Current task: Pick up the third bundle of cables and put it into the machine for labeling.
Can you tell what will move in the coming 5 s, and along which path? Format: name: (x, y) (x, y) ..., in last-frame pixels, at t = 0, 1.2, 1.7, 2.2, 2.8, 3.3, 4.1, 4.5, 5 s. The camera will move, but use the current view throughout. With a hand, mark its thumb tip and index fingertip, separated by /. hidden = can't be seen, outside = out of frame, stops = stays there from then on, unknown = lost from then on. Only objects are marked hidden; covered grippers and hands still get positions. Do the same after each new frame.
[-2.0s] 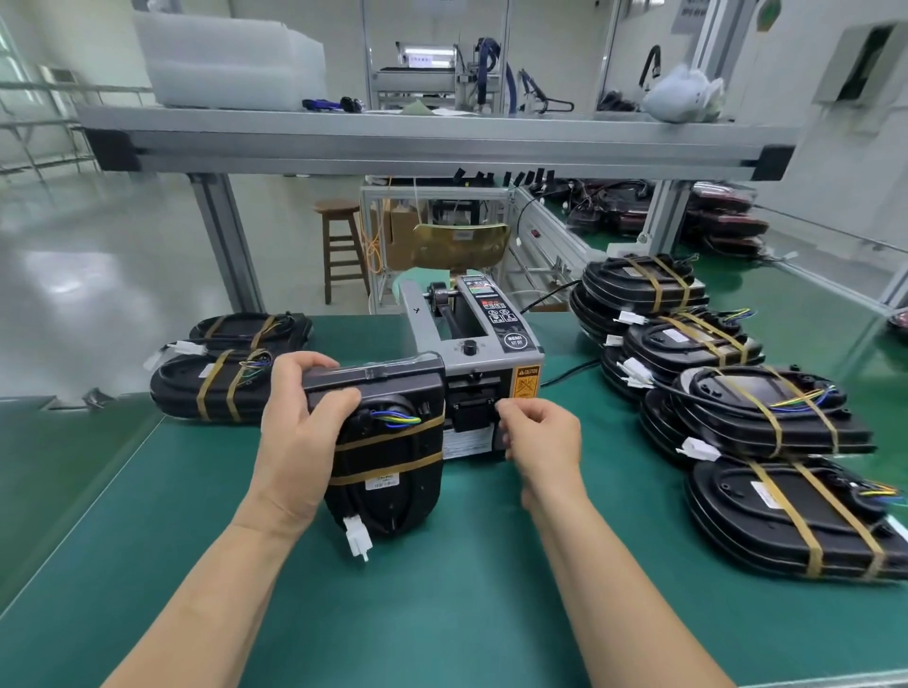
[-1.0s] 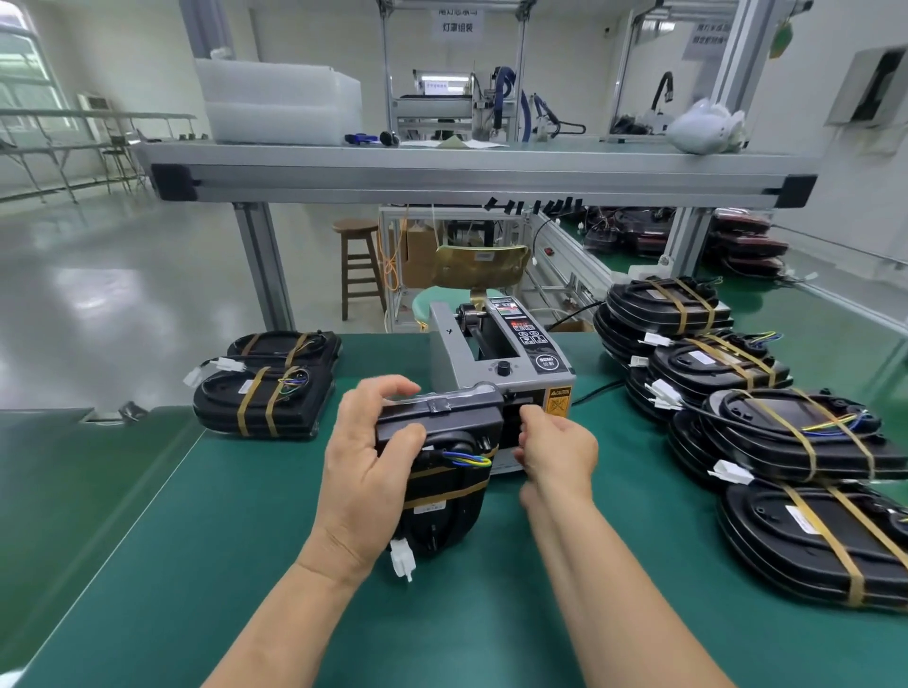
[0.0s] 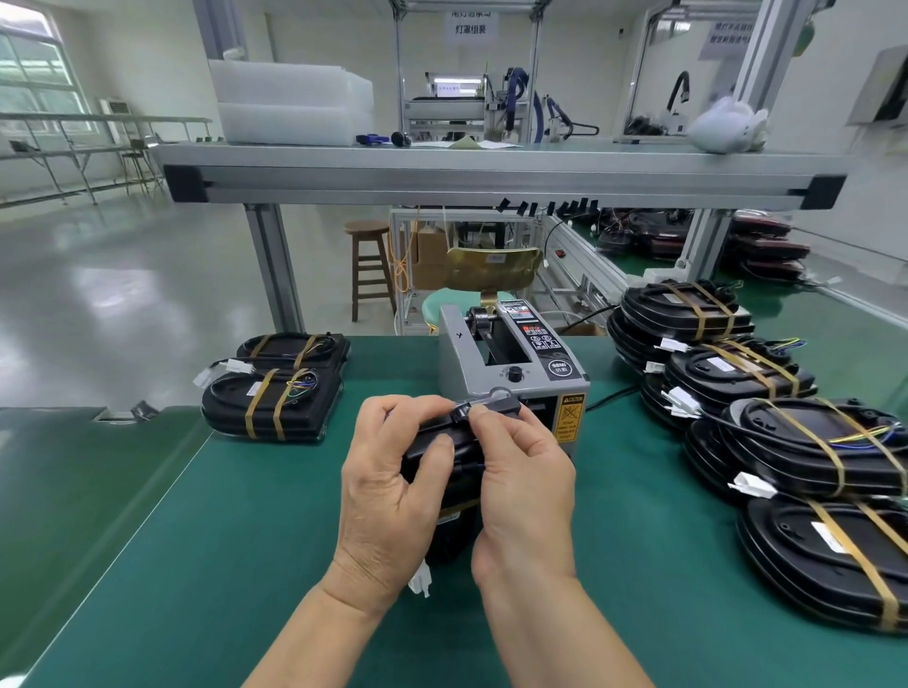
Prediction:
black oval lamp unit with rubber bands and cable: (454, 478) (434, 474) (412, 472) (426, 477) (442, 480) (445, 480) (477, 488) (523, 492) (518, 509)
small piece of black tape: hidden hidden hidden hidden (529, 405) (499, 409) (528, 406) (504, 453) (508, 470)
left hand: (445, 435)/(458, 405) (419, 436)/(419, 395) (401, 403)/(411, 409) (420, 408)/(426, 412) (445, 409)/(438, 412) (448, 417)/(460, 396) (474, 492)/(463, 433) (513, 528)/(482, 476) (507, 537)/(485, 473)
right hand: (467, 408)/(459, 410) (423, 408)/(482, 365) (532, 437)/(532, 431) (528, 416)/(527, 428) (526, 410)/(533, 418) (498, 416)/(488, 406) (523, 412)/(518, 415) (507, 447)/(511, 450) (515, 473)/(513, 481)

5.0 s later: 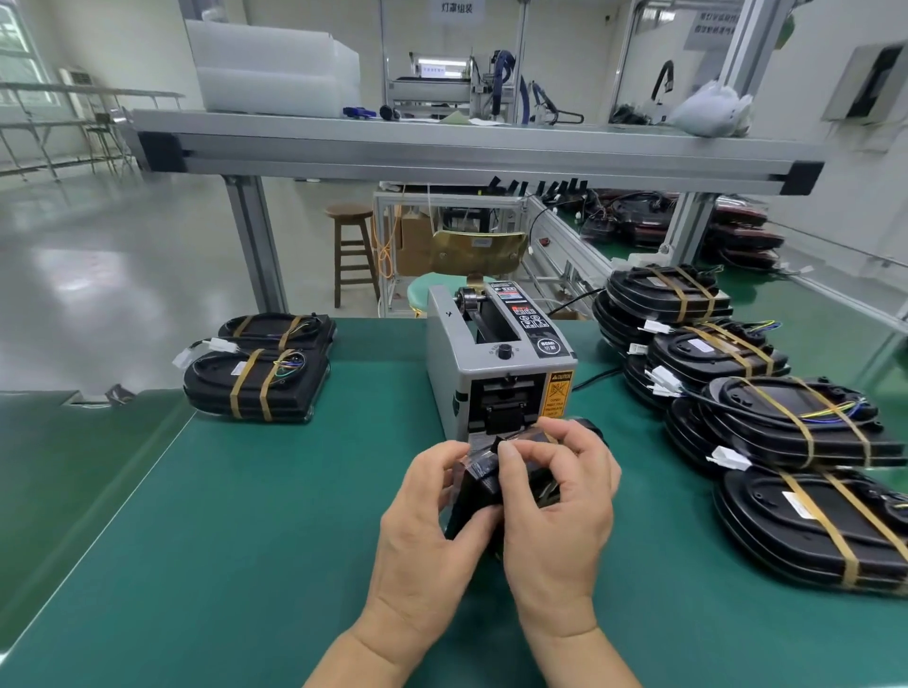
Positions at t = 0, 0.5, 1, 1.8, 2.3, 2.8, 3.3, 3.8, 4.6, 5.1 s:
black oval lamp unit with rubber bands and cable: (508, 479) (505, 477) (510, 472) (511, 473) (510, 470) (511, 471) (517, 471) (519, 471) (456, 479) (455, 480)
left hand: (498, 507)/(477, 444) (501, 502)/(482, 453) (494, 502)/(483, 454) (496, 497)/(484, 457) (490, 501)/(480, 462) (493, 501)/(482, 462) (501, 504)/(485, 456) (498, 499)/(490, 459) (473, 456)/(449, 410) (473, 462)/(439, 424)
right hand: (505, 446)/(504, 453) (512, 448)/(511, 456) (509, 453)/(507, 466) (509, 455)/(508, 467) (498, 460)/(496, 463) (494, 474)/(495, 462) (489, 490)/(484, 453) (524, 464)/(515, 434) (531, 427)/(523, 424) (514, 394)/(517, 405)

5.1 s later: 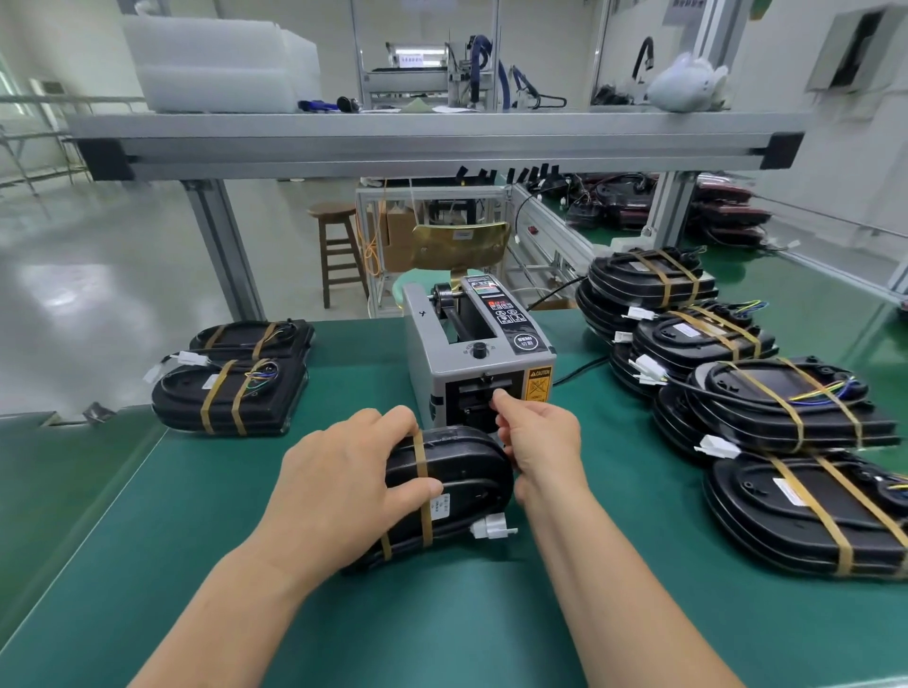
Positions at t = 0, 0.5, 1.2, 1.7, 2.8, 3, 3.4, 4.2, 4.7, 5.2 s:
black oval lamp unit with rubber bands and cable: (430, 491) (433, 494) (434, 500) (435, 504) (438, 494) (437, 494) (439, 492) (438, 492) (464, 452) (456, 464)
small piece of black tape: hidden hidden hidden hidden hidden hidden hidden (520, 424) (538, 390) (490, 383)
left hand: (447, 471)/(412, 432) (454, 470)/(411, 445) (456, 484)/(430, 434) (445, 499)/(445, 441) (446, 496)/(450, 458) (446, 498)/(448, 457) (446, 495)/(448, 456) (484, 468)/(466, 411) (465, 438)/(453, 399) (450, 465)/(439, 406)
right hand: (493, 394)/(496, 405) (496, 399)/(499, 404) (456, 433)/(454, 437) (458, 436)/(454, 441) (497, 393)/(497, 400) (488, 390)/(491, 400) (502, 409)/(499, 421) (520, 431)/(523, 436) (547, 389)/(548, 389) (499, 383)/(501, 388)

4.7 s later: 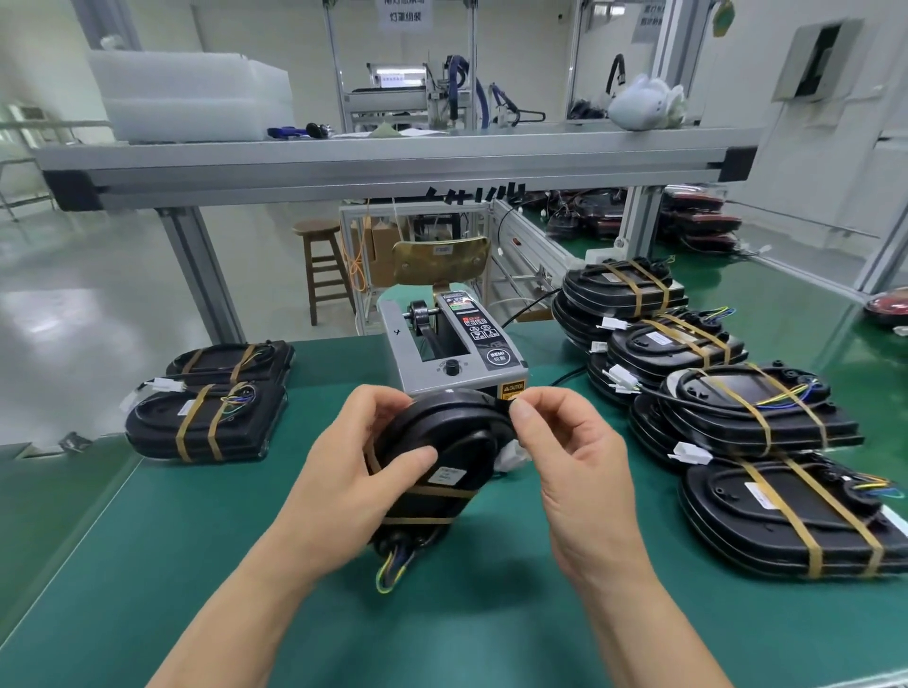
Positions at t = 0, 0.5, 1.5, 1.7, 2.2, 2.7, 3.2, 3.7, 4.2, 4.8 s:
black oval lamp unit with rubber bands and cable: (433, 471) (425, 484) (408, 488) (413, 487) (417, 482) stops
small piece of black tape: (504, 406) (455, 401) (408, 380) (406, 378) (410, 379) (420, 380) (402, 391) stops
left hand: (432, 457)/(421, 418) (418, 485)/(407, 426) (407, 419)/(404, 392) (402, 392)/(400, 381) (402, 386)/(410, 385) (384, 406)/(391, 379) (386, 412)/(396, 393) (387, 407)/(398, 389) stops
right hand: (513, 404)/(512, 405) (465, 401)/(466, 406) (420, 375)/(416, 374) (418, 375)/(413, 370) (418, 378)/(414, 368) (428, 377)/(425, 376) (411, 379)/(407, 378) stops

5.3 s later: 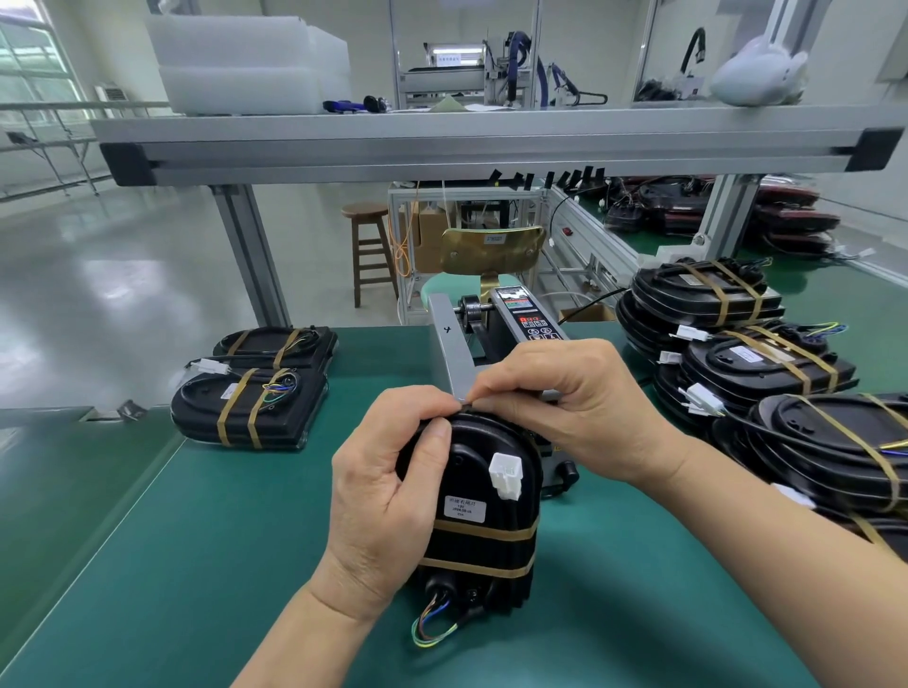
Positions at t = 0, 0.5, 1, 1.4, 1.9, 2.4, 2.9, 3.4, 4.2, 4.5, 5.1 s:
black oval lamp unit with rubber bands and cable: (471, 508) (472, 505) (475, 508) (478, 506) (481, 504) (466, 527) (451, 531) (432, 529) (430, 530) (439, 529) (486, 529)
small piece of black tape: hidden hidden hidden hidden hidden hidden hidden hidden hidden (545, 437) (510, 476)
left hand: (440, 420)/(459, 407) (440, 418)/(458, 407) (444, 428)/(427, 389) (499, 480)/(483, 395) (404, 472)/(416, 410) (434, 568)/(429, 486) (413, 575)/(409, 502) (400, 577)/(392, 506) (399, 577)/(391, 506) (411, 575)/(395, 511) (479, 584)/(449, 506)
right hand: (479, 395)/(474, 393) (495, 405)/(470, 394) (479, 426)/(449, 397) (530, 501)/(513, 412) (499, 540)/(489, 453) (543, 444)/(533, 443) (522, 424)/(527, 437) (528, 431)/(529, 435) (524, 431)/(527, 432) (551, 441)/(561, 457) (512, 478)/(506, 481)

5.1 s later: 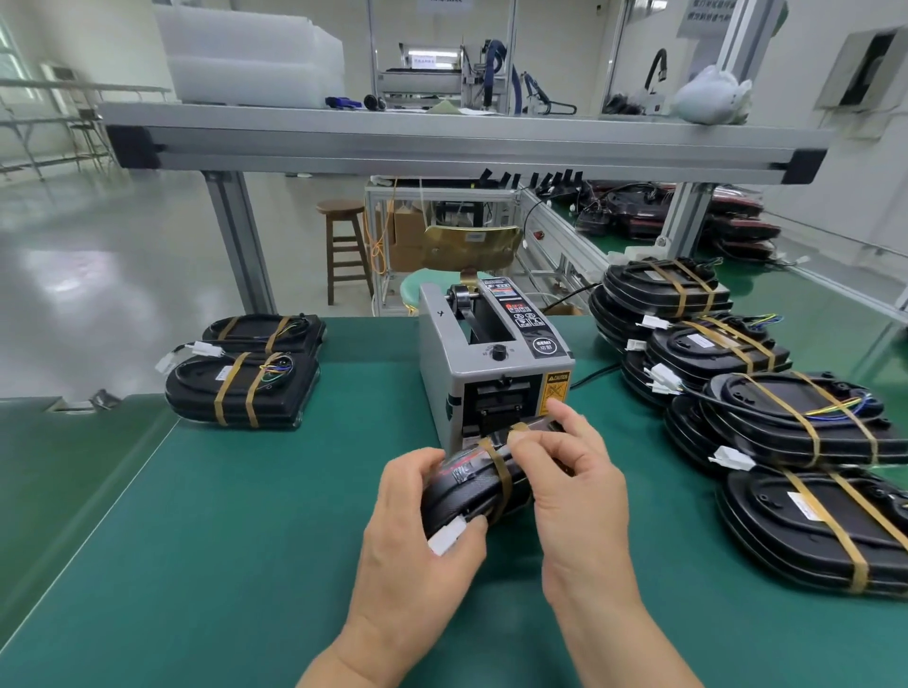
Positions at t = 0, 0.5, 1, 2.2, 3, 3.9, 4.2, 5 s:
black oval lamp unit with rubber bands and cable: (485, 479) (489, 481) (488, 479) (480, 484) (442, 477) (441, 477) (446, 475) (450, 474)
small piece of black tape: (503, 438) (473, 471) (467, 471) hidden hidden hidden hidden hidden
small piece of black tape: hidden hidden hidden hidden hidden hidden (515, 410) (487, 427)
left hand: (478, 528)/(452, 461) (485, 526)/(456, 465) (485, 523)/(456, 464) (483, 529)/(438, 453) (450, 494)/(439, 426) (460, 491)/(453, 404) (456, 493)/(470, 431) (457, 492)/(469, 432)
right hand: (507, 437)/(503, 436) (481, 469)/(477, 477) (478, 469)/(472, 480) (443, 472)/(514, 404) (529, 413)/(522, 409) (513, 405)/(512, 411) (520, 408)/(524, 417) (496, 423)/(494, 430)

